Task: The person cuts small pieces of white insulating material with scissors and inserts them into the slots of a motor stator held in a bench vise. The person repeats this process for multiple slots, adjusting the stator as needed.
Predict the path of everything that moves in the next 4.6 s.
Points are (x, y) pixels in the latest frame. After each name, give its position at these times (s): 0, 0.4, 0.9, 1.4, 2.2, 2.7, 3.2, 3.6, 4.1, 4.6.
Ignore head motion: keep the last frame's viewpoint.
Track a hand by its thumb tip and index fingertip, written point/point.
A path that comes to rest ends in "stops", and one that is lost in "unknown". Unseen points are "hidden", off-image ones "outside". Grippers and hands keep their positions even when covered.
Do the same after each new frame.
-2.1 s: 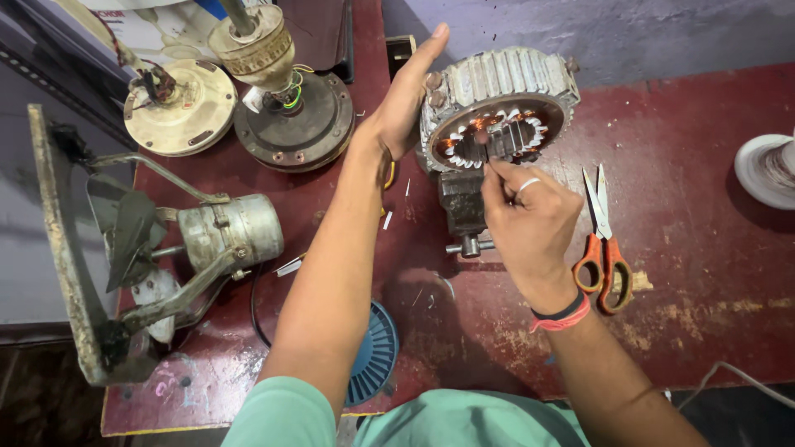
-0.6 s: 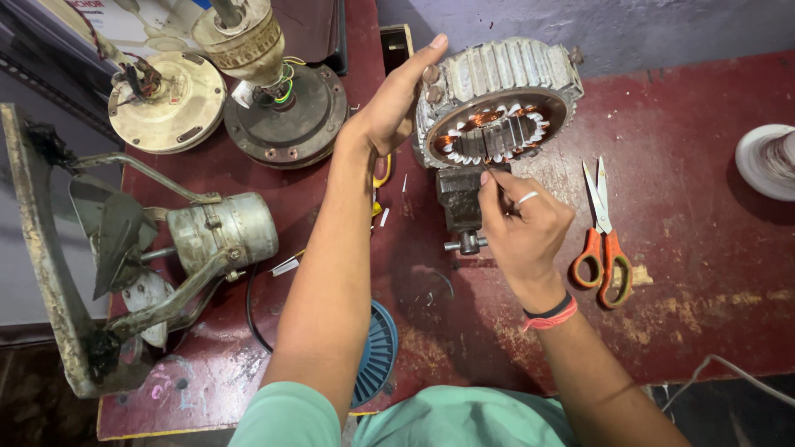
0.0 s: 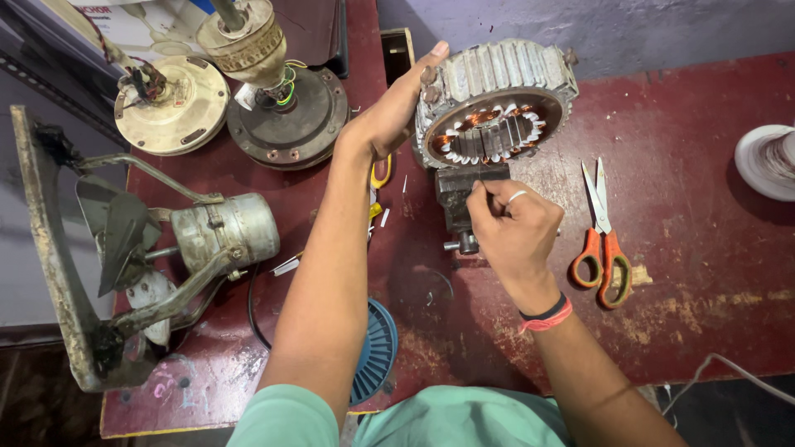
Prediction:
left hand: (438, 49)/(469, 71) (438, 51)/(464, 70) (440, 54)/(471, 72) (438, 56)/(465, 61) (429, 136)/(423, 160) (507, 176)/(469, 196) (489, 174)/(475, 186) (487, 173)/(473, 193) (485, 182)/(475, 199) (482, 194)/(472, 210)
right hand: (478, 183)/(484, 192) (478, 193)/(481, 201) (480, 203)/(482, 213) (498, 164)/(552, 99) (509, 167)/(511, 103) (508, 170)/(505, 114) (507, 171)/(503, 118) stops

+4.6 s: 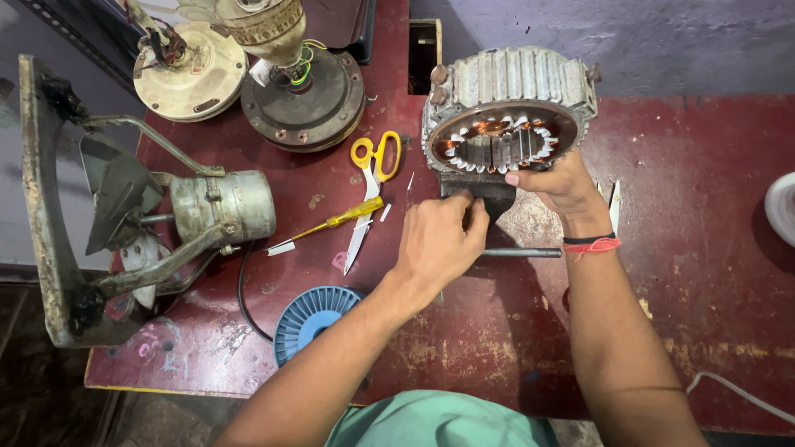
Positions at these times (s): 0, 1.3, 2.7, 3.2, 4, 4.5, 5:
orange-handled scissors: (615, 217) (615, 217) (615, 217) (615, 217) (615, 217) (615, 217) (618, 271)
left hand: (482, 202)/(470, 217) (482, 206)/(471, 220) (489, 212)/(475, 224) (484, 221)/(473, 231) (489, 269)/(445, 262) (359, 198)/(354, 188) (299, 262)/(285, 240)
right hand: (510, 179)/(512, 128) (517, 180)/(516, 126) (513, 181)/(514, 128) (512, 182)/(513, 131) (517, 191)/(518, 122) (596, 265)/(606, 244) (584, 294)/(597, 272)

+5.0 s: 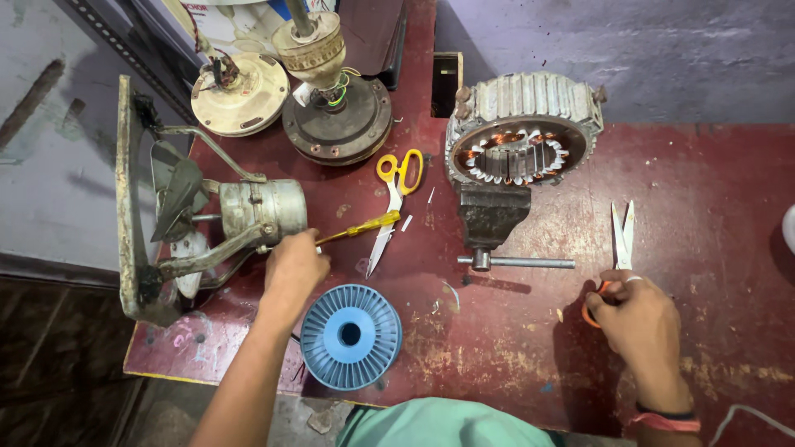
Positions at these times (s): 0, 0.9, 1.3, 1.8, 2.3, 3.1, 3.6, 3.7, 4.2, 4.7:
orange-handled scissors: (621, 271) (624, 273) (619, 272) (610, 248) (696, 239) (548, 201) (465, 188) (469, 206) (442, 268) (447, 268)
white insulating paper piece: hidden (321, 254) (319, 256) (316, 259) (373, 171) (463, 217) (434, 230) (427, 223) (417, 215) (423, 223)
left hand: (326, 258)/(314, 238) (322, 258)/(320, 243) (329, 258)/(325, 254) (303, 264)/(311, 249) (380, 169)/(383, 156) (481, 221)/(470, 210) (444, 229)/(447, 231) (433, 218)/(437, 220) (422, 212)/(428, 214) (431, 219)/(436, 225)
right hand: (591, 297)/(604, 277) (596, 306)/(637, 286) (601, 304)/(647, 281) (623, 281)/(634, 264) (639, 294)/(664, 233) (501, 237)/(555, 188) (450, 234)/(483, 182) (446, 246)/(484, 192) (424, 309)/(452, 264) (428, 308)/(450, 270)

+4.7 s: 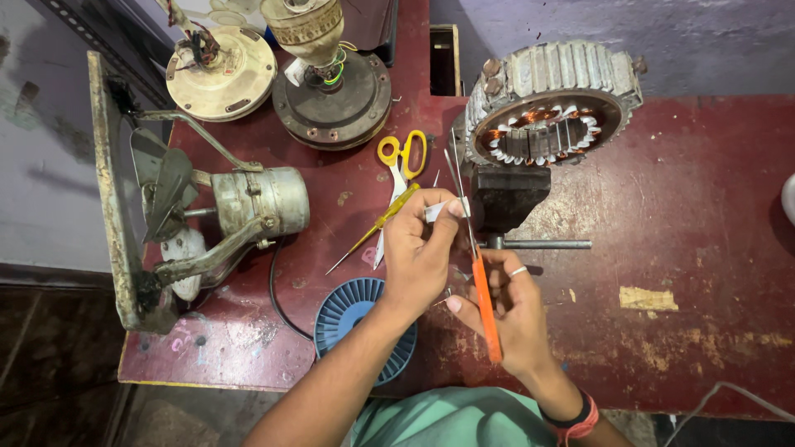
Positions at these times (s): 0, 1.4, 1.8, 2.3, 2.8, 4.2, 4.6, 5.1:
orange-handled scissors: (477, 258) (470, 262) (498, 255) (494, 251) (485, 252) (465, 260) stops
left hand: (456, 205)/(459, 211) (454, 207)/(452, 220) (465, 208)/(467, 193) (470, 212)/(469, 202) (454, 196)/(450, 195) (444, 197)/(408, 204) (444, 198)/(409, 207) (445, 201)/(418, 192)
right hand: (451, 301)/(470, 259) (445, 301)/(463, 282) (463, 289)/(484, 263) (466, 284)/(486, 255) (456, 295)/(475, 257) (444, 297)/(459, 278) stops

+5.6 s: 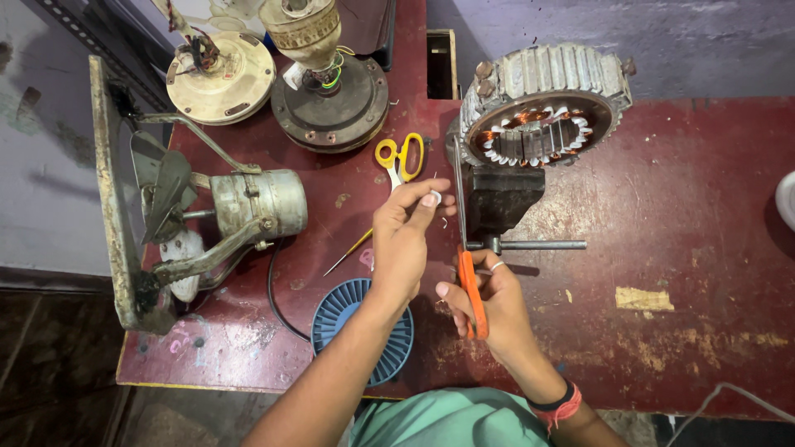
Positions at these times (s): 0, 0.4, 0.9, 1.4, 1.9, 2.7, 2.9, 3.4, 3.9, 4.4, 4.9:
left hand: (434, 195)/(445, 185) (424, 190)/(418, 172) (427, 197)/(428, 184) (436, 192)/(437, 186) (431, 197)/(433, 188) (435, 201)/(424, 186) stops

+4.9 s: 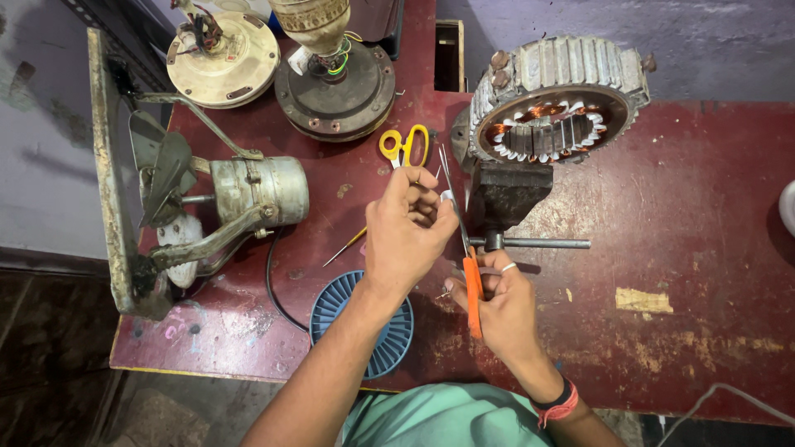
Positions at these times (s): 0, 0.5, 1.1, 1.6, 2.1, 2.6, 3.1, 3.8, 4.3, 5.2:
orange-handled scissors: (468, 252) (641, 261) stops
white insulating paper piece: (447, 196) (448, 198) (479, 208) (488, 218) (484, 215) (478, 219) (474, 221) (479, 225) (495, 208) (537, 164)
left hand: (450, 202)/(432, 184) (442, 193)/(446, 180) (459, 207)/(467, 198) (470, 215)/(482, 208) (480, 217)/(477, 191) (469, 212)/(467, 199) (469, 215)/(467, 201) (476, 219)/(473, 199) (479, 201)/(483, 189) (505, 185)/(504, 178)
right hand: (450, 283)/(466, 264) (580, 273)/(633, 262) (634, 290)/(659, 278) (491, 224)/(498, 200) (493, 224)/(489, 215) (490, 221)/(481, 227) (483, 224)/(478, 228) (484, 226)/(478, 229) (506, 219)/(510, 201) (535, 177)/(546, 173)

